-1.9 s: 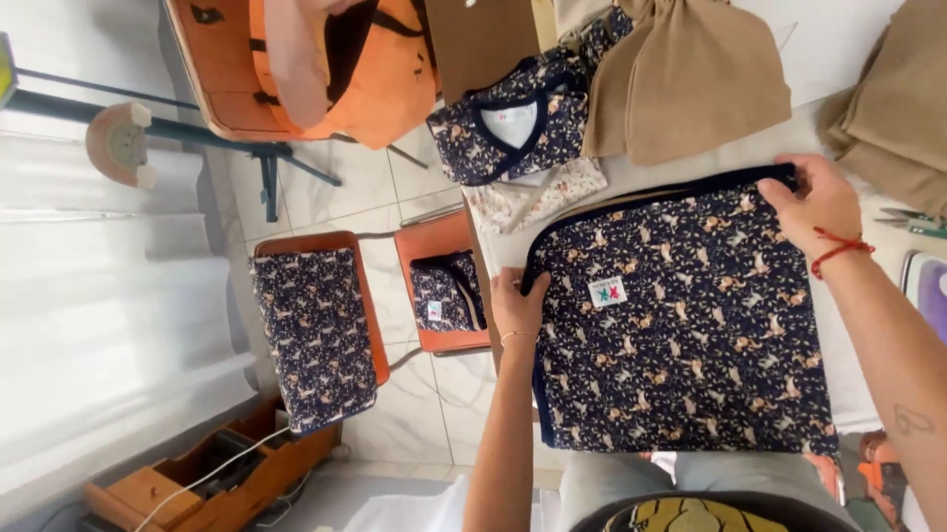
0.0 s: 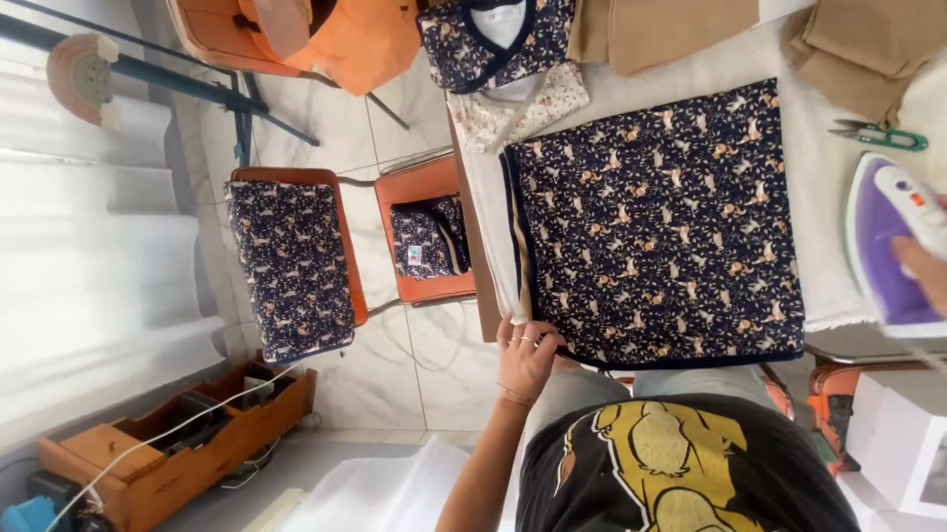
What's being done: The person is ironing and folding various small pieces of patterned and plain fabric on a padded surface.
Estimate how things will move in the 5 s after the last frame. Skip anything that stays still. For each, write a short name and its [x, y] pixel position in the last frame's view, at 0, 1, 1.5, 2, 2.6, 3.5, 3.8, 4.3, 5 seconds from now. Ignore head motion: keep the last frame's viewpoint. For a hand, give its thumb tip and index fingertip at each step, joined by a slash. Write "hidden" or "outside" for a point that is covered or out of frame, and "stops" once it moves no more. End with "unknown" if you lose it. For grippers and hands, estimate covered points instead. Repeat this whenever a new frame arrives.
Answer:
purple and white iron: [903, 244] [594, 176] [741, 210] [887, 243] stops
green thread snips: [882, 134] [882, 134] [882, 134] [882, 134] [882, 134] [772, 110] [543, 198] [544, 180] [774, 69]
left hand: [547, 335]/[558, 344] [537, 345]/[543, 353] [557, 339]/[551, 353] [524, 213]/[517, 220] [494, 246]/[492, 239] [498, 204]/[494, 213] [507, 192]/[500, 198] [498, 187]/[493, 193] [540, 191]/[526, 181]
right hand: [873, 246]/[910, 208] [582, 184]/[568, 149] unknown

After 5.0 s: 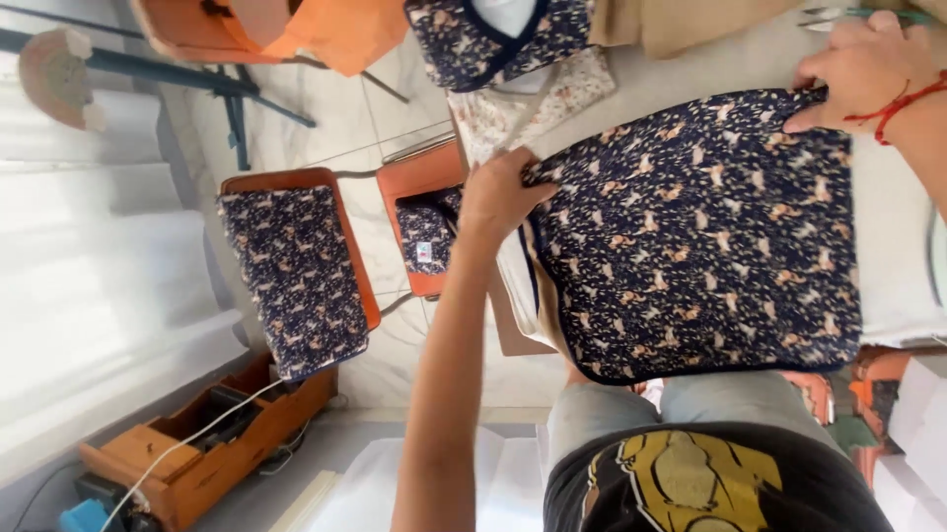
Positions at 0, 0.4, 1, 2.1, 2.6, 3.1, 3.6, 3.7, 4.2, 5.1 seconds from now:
navy patterned blanket: [695, 244] [701, 249] [685, 234] [693, 279] [708, 292] [687, 235] [692, 231] [688, 230] [668, 228] [648, 234]
left hand: [552, 187]/[535, 174] [540, 199]/[539, 171] [611, 305]/[630, 308] [586, 353]/[593, 346] [559, 306]/[550, 285] [530, 312]/[544, 297] [556, 274]/[534, 280] [545, 271]/[522, 278] [508, 274]/[499, 284] [622, 293]/[638, 297]
right hand: [781, 128]/[803, 86] [831, 97]/[842, 61] [797, 130]/[800, 114] [851, 341]/[816, 335] [822, 242]/[850, 211] [859, 301]/[829, 289] [808, 243]/[860, 234] [815, 239]/[863, 223] [773, 223]/[783, 189] [635, 207]/[664, 164]

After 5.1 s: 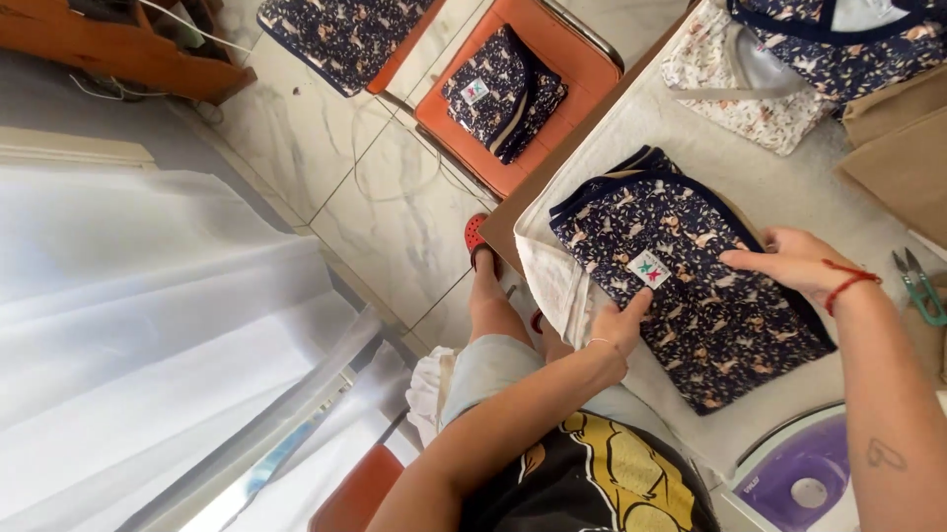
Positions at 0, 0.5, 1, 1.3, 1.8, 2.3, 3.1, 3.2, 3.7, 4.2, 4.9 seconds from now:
navy patterned blanket: [690, 278] [708, 207] [670, 266] [673, 264] [522, 75] [536, 30] [499, 91] stops
khaki baby pants: hidden hidden hidden hidden hidden hidden hidden hidden hidden [550, 465] [514, 442]
stack of khaki baby pants: hidden hidden hidden hidden hidden hidden hidden hidden hidden [521, 466] [479, 422]
left hand: [645, 292]/[628, 306] [618, 254]/[581, 280] [591, 286]/[578, 284] [607, 271]/[580, 279] [414, 32]/[420, 36] [452, 73]/[454, 72] [371, 228]/[378, 213] [375, 223]/[388, 213] [544, 193]/[552, 194] [635, 317]/[633, 312] [625, 326]/[612, 314]
right hand: [723, 253]/[756, 251] [752, 316]/[797, 290] [697, 309]/[728, 314] [695, 287]/[704, 292] [493, 87]/[537, 59] [504, 9]/outside [485, 104]/[514, 106] [462, 108]/[477, 105] [528, 290]/[550, 298] [541, 380]/[550, 379] [485, 443]/[482, 444]

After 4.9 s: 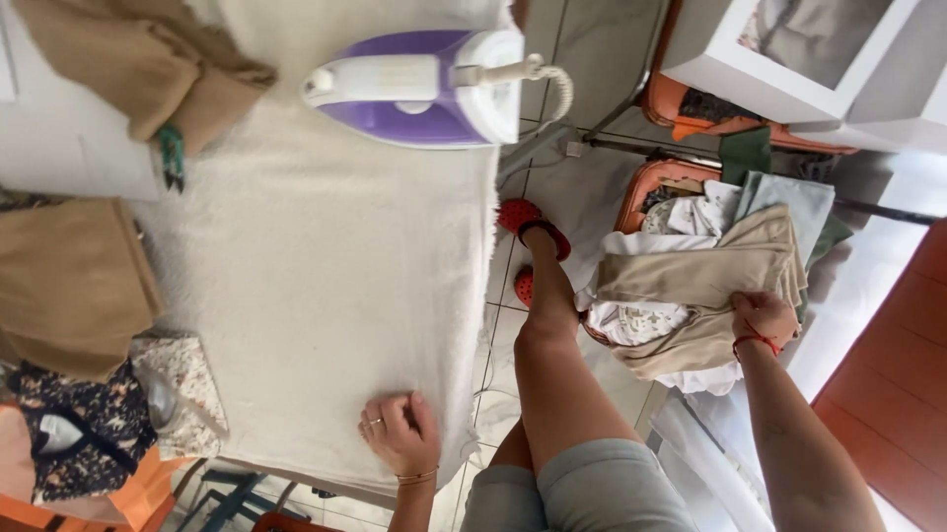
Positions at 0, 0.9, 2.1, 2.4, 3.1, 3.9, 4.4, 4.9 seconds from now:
purple and white iron: [417, 89] [417, 89] [417, 89] [417, 89] [417, 89] [402, 334] [399, 392] [416, 181]
khaki baby pants: [710, 272] [722, 271] [208, 448] [242, 434] [313, 405] [330, 403] [329, 381] [341, 390]
stack of khaki baby pants: [703, 332] [720, 326] [155, 402] [206, 390] [270, 356] stops
left hand: [412, 391]/[412, 404] [419, 390]/[417, 399] [350, 493]/[316, 520] [294, 473]/[283, 488] [330, 504]/[341, 515] [346, 456]/[355, 452] [357, 440]/[362, 443] [336, 454]/[364, 453]
right hand: [738, 300]/[742, 301] [759, 285]/[785, 291] outside [329, 310]/[328, 262] [346, 301]/[334, 259] [412, 374]/[373, 363] [419, 430]/[377, 432] [394, 210]/[362, 165]

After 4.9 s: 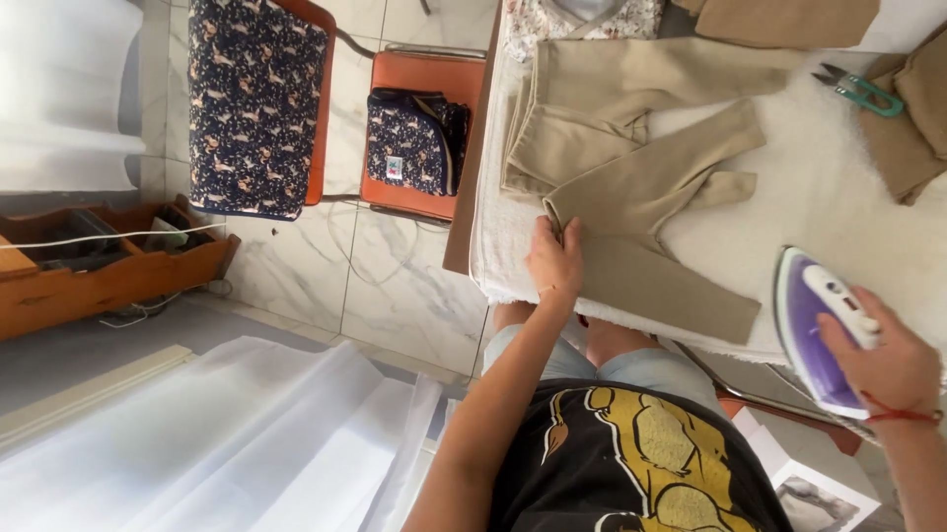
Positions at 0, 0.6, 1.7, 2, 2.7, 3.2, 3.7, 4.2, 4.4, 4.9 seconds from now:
purple and white iron: [829, 328] [878, 299] [878, 299] [878, 299] [878, 299] [878, 299] [875, 293] [647, 278] [646, 283] [628, 275]
khaki baby pants: [636, 229] [718, 352] [620, 247] [613, 252] [621, 257] [628, 266] [625, 266] [579, 261] [578, 251] [566, 259]
left hand: [577, 221]/[563, 236] [688, 372]/[696, 359] [593, 294]/[611, 289] [583, 304]/[609, 285] [618, 311]/[622, 302] [676, 300]/[678, 248] [739, 366]/[781, 338] [539, 253]/[515, 252] stops
right hand: [821, 319]/[848, 288] [751, 369]/[740, 336] [715, 295]/[731, 303] [733, 290]/[744, 292] [720, 306]/[751, 266] [729, 320]/[786, 269] [883, 311]/[937, 290] [633, 301]/[631, 257] [642, 309]/[626, 269] [625, 302]/[620, 262]

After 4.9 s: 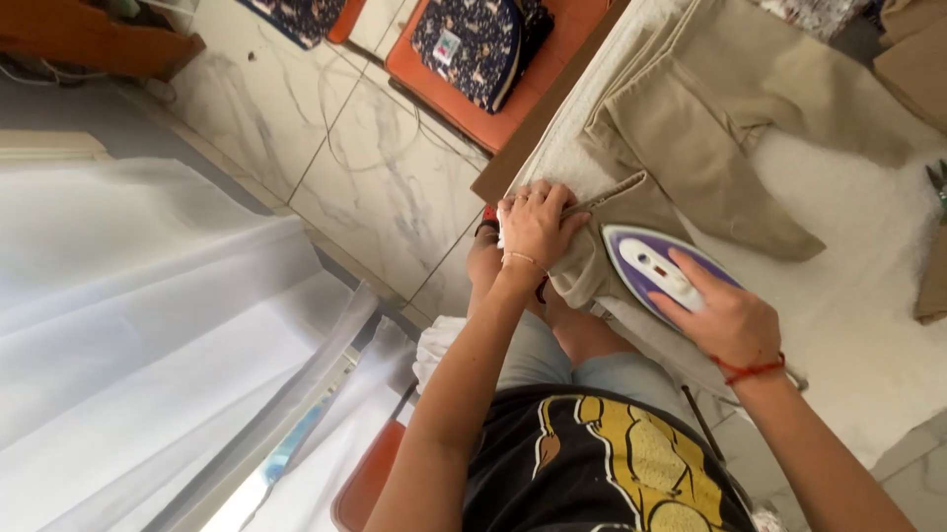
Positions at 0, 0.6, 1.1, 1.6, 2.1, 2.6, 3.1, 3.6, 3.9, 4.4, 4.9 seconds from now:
purple and white iron: [673, 281] [674, 263] [670, 285] [825, 366] [858, 377] stops
khaki baby pants: [610, 236] [614, 245] [624, 232] [696, 301] [784, 361] [822, 342] [751, 296] [664, 290] [668, 291] [669, 293] [710, 289]
left hand: [588, 213]/[564, 209] [587, 212]/[565, 210] [587, 212]/[566, 212] [644, 291]/[629, 278] [852, 412]/[857, 399] [902, 447]/[917, 420] [668, 337]/[668, 354] [571, 303]/[582, 327] [576, 307]/[581, 325] [563, 307]/[572, 324] [635, 327]/[652, 329]
right hand: [659, 306]/[674, 265] [664, 277]/[695, 235] [658, 301]/[676, 255] [825, 368]/[901, 342] [780, 399]/[824, 344] [831, 346]/[885, 334] [766, 350]/[777, 357] [729, 294]/[763, 279] [777, 284]/[787, 275] [765, 279]/[780, 274] [648, 328]/[659, 287]

